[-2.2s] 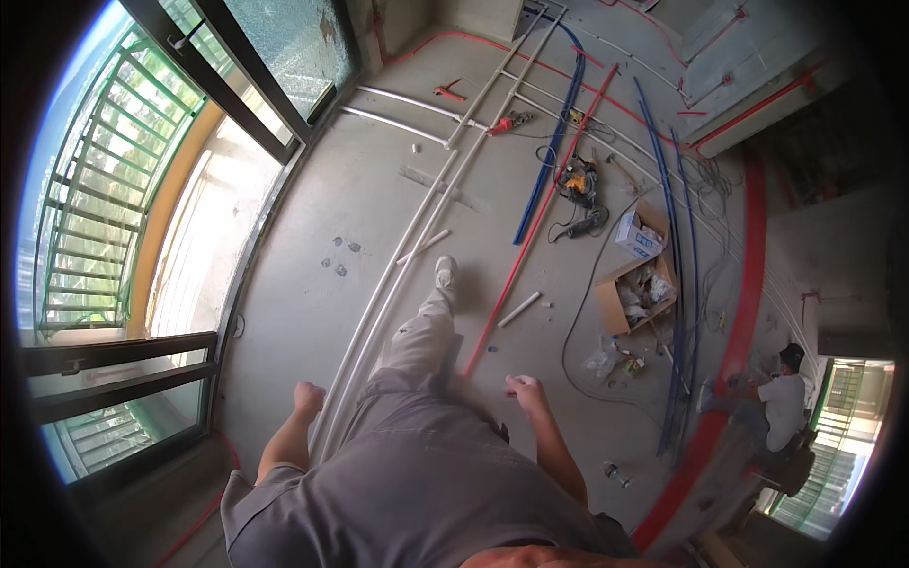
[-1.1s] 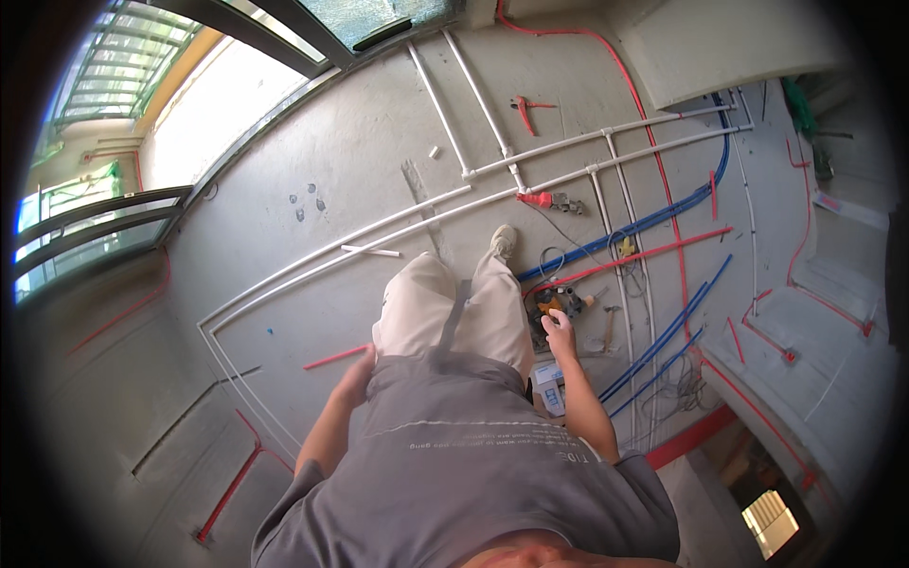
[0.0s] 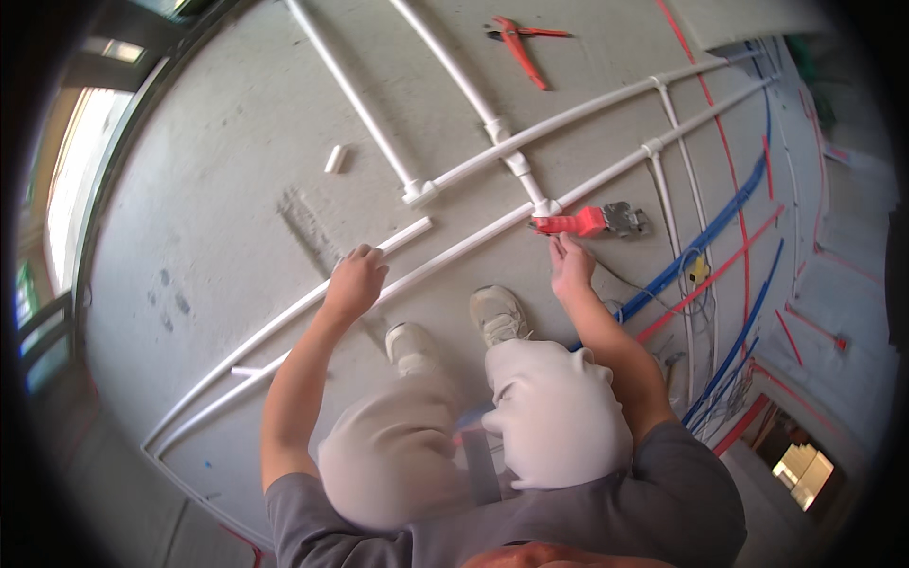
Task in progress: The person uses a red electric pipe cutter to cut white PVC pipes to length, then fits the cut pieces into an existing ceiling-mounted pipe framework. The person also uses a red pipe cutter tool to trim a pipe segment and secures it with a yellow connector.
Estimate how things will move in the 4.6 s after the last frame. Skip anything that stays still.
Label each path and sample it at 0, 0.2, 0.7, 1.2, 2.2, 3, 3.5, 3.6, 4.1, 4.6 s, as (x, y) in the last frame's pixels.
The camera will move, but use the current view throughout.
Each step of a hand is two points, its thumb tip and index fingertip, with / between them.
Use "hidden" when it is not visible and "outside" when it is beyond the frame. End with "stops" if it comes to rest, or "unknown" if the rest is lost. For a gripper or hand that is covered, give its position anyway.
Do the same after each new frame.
red-handled pipe welding tool: (591, 222) (591, 222) (592, 221) (611, 211) (479, 223) (474, 236) (457, 238) (464, 220) (505, 206) (492, 220)
long red conduit pipe: (668, 315) (668, 315) (668, 315) (668, 315) (602, 343) (600, 335) (630, 337) (661, 312) (324, 515) (660, 326)
yellow power socket block: (697, 268) (697, 268) (697, 268) (697, 268) (697, 268) (697, 268) (697, 268) (699, 264) (705, 242) (711, 218)
left hand: (383, 270)/(378, 263) (389, 260)/(387, 247) (408, 276)/(406, 264) (522, 262)/(520, 238) (457, 279)/(461, 251) (450, 292)/(460, 270) (447, 295)/(456, 281) (470, 294)/(469, 284) (511, 289)/(505, 274) (498, 289)/(496, 287)
right hand: (565, 231)/(561, 229) (558, 230)/(548, 232) (542, 206)/(545, 213) (541, 267)/(561, 236) (590, 347)/(595, 346) (593, 336)/(589, 343) (600, 325)/(609, 326) (614, 282)/(617, 277) (580, 135)/(581, 132) (711, 212)/(706, 212)

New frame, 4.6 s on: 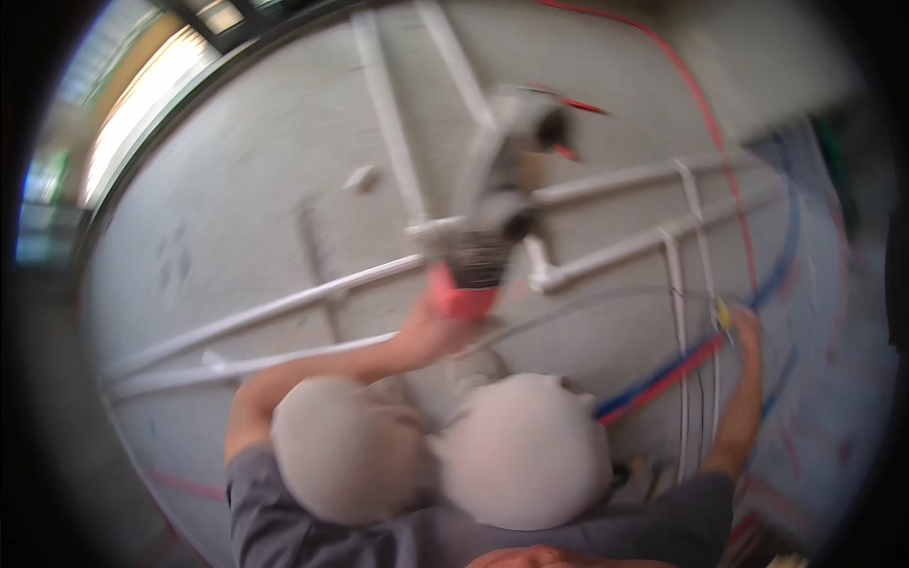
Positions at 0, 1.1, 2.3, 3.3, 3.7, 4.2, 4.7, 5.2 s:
red-handled pipe welding tool: (480, 248) (357, 227) (373, 209) (392, 213) (405, 222) (404, 226) (416, 233) (426, 234)
long red conduit pipe: (646, 396) (646, 396) (634, 484) (602, 485) (616, 480) (612, 485) (627, 474) (638, 491)
yellow power socket block: (726, 315) (713, 334) stops
left hand: (475, 330)/(473, 326) (389, 310)/(397, 280) (391, 296)/(403, 274) (400, 302)/(414, 278) (399, 309)/(418, 287) (392, 310)/(413, 286) (405, 313)/(416, 303) (404, 316)/(415, 307)
right hand: (727, 309)/(721, 309) (633, 376)/(640, 380) (635, 475)/(638, 476) (526, 500)/(522, 498) (623, 492)/(628, 496) (550, 487)/(549, 497) (560, 483)/(562, 494) (616, 495)/(619, 500)

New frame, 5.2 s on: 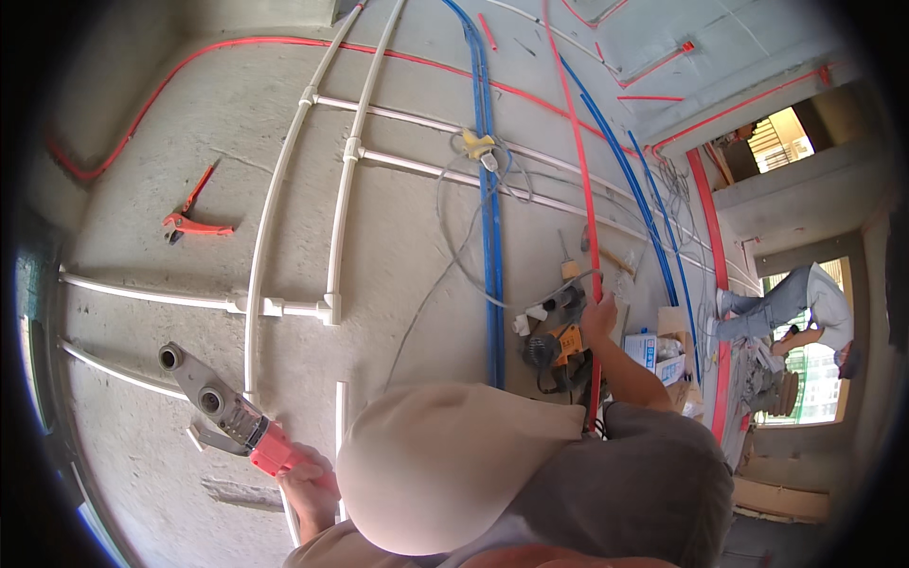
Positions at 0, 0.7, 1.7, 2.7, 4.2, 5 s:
red-handled pipe welding tool: (247, 425) (245, 433) (246, 443) (222, 392) (398, 263) (397, 265)
long white pipe: (291, 523) (291, 523) (291, 523) (291, 523) outside outside
long red conduit pipe: (596, 277) (540, 217) (367, 234) stops
left hand: (315, 472)/(310, 458) (314, 472)/(312, 461) (318, 476)/(316, 471) (318, 476)/(304, 471) (304, 480)/(303, 485) (302, 481)/(304, 484)
right hand: (589, 300)/(597, 297) (551, 258)/(551, 262) (599, 291)/(615, 274) (287, 377)/(288, 372) (407, 285)/(414, 284) (419, 289)/(437, 293)

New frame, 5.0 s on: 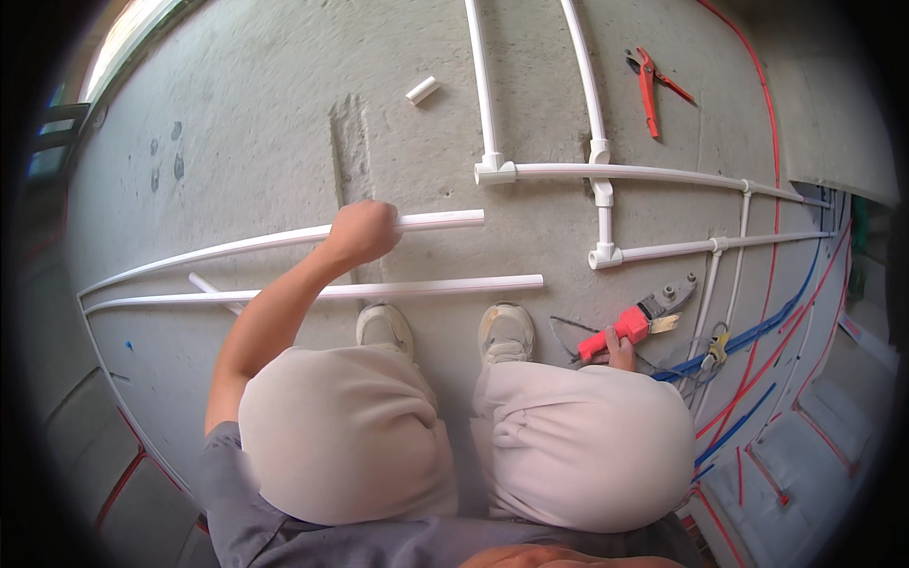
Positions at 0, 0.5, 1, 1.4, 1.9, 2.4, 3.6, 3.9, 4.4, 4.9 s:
red-handled pipe welding tool: (643, 314) (652, 324) (652, 324) (652, 324) (652, 324) (652, 324) (648, 324) (646, 330) (657, 338) (581, 296)
long white pipe: (263, 241) (256, 246) (250, 247) (243, 252) (235, 234) (262, 237) (277, 228) (322, 211) (280, 213) (280, 213)
long white pipe: (327, 293) (327, 293) (327, 293) (327, 293) (327, 293) (327, 293) (327, 293) (327, 293) (327, 293) (346, 261)
left hand: (390, 231)/(383, 232) (386, 232)/(381, 235) (374, 235)/(371, 237) (405, 250)/(407, 251) (401, 222)/(402, 220) (334, 346)/(382, 359) (408, 203)/(414, 192) (433, 219)/(439, 207) (430, 263)/(429, 252) (349, 272)/(351, 260)
right hand: (609, 328)/(601, 342) (452, 269)/(430, 231) (565, 236)/(565, 220) (478, 235)/(477, 231) (634, 336)/(586, 295) (576, 284)/(546, 274) (636, 327)/(633, 333) (620, 340)/(621, 341) (613, 352)/(621, 351) (546, 340)/(559, 326)

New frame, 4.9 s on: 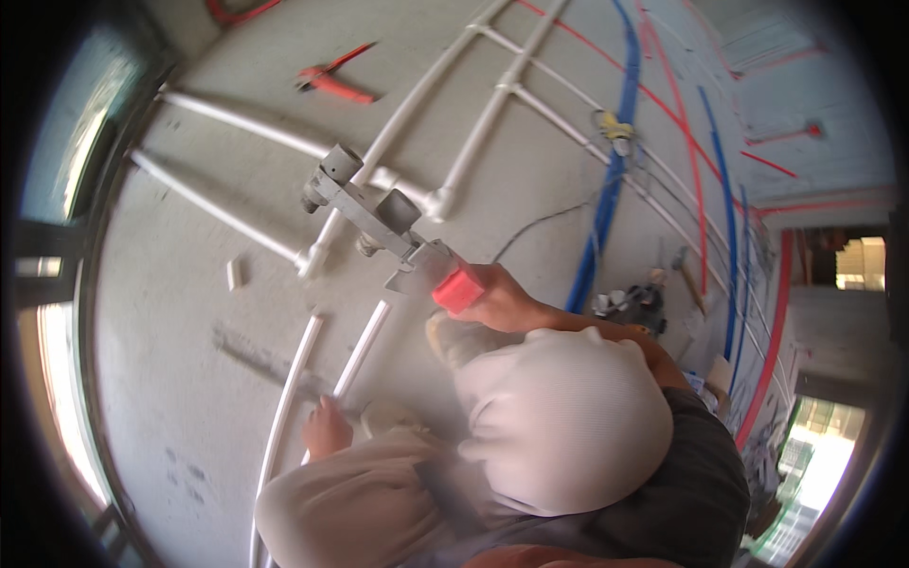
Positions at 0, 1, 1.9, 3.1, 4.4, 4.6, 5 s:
red-handled pipe welding tool: (419, 261) (387, 252) (375, 284) (342, 252) (362, 268) (359, 268) (461, 197)
long white pipe: (277, 426) (277, 426) (283, 442) (303, 438) (274, 465) (275, 472) (309, 405)
long white pipe: (330, 409) (312, 488) (318, 437) stops
left hand: (338, 413)/(331, 405) (378, 363)/(370, 361) (308, 349)/(298, 353) (355, 363)/(347, 363) (329, 338)/(314, 332) (356, 340)/(333, 329) (344, 359)/(335, 364)
right hand: (459, 306)/(456, 287) (433, 298)/(432, 286) (437, 332)/(435, 319) (378, 309)/(380, 299) (408, 318)/(412, 313) (407, 311)/(414, 308) (476, 252)/(480, 252)

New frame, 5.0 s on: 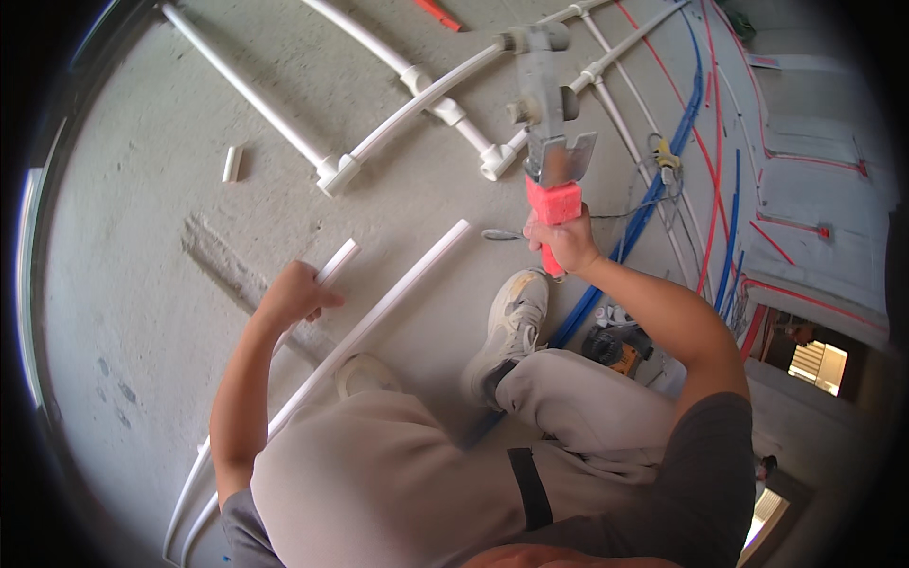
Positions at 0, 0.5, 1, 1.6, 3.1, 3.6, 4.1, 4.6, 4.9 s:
red-handled pipe welding tool: (551, 163) (574, 165) (565, 167) (566, 167) (331, 229) (333, 248) (336, 248) (323, 255) (335, 252)
long white pipe: (277, 344) (280, 331) (235, 394) (213, 373) (196, 377) (193, 379) stops
left hand: (334, 300)/(321, 303) (341, 298)/(323, 301) (327, 311)/(302, 319) (282, 285)/(283, 293) (260, 270)/(251, 295) (251, 278)/(241, 305) (251, 289)/(241, 316) (252, 288)/(243, 314) (241, 289)/(233, 312)
right hand: (527, 225)/(530, 226) (543, 195)/(545, 199) (541, 213)/(562, 230) (345, 228)/(348, 225) (368, 298)/(367, 288) (366, 308)/(366, 287) (372, 304)/(372, 285) (372, 308)/(370, 284) (378, 307)/(389, 280)

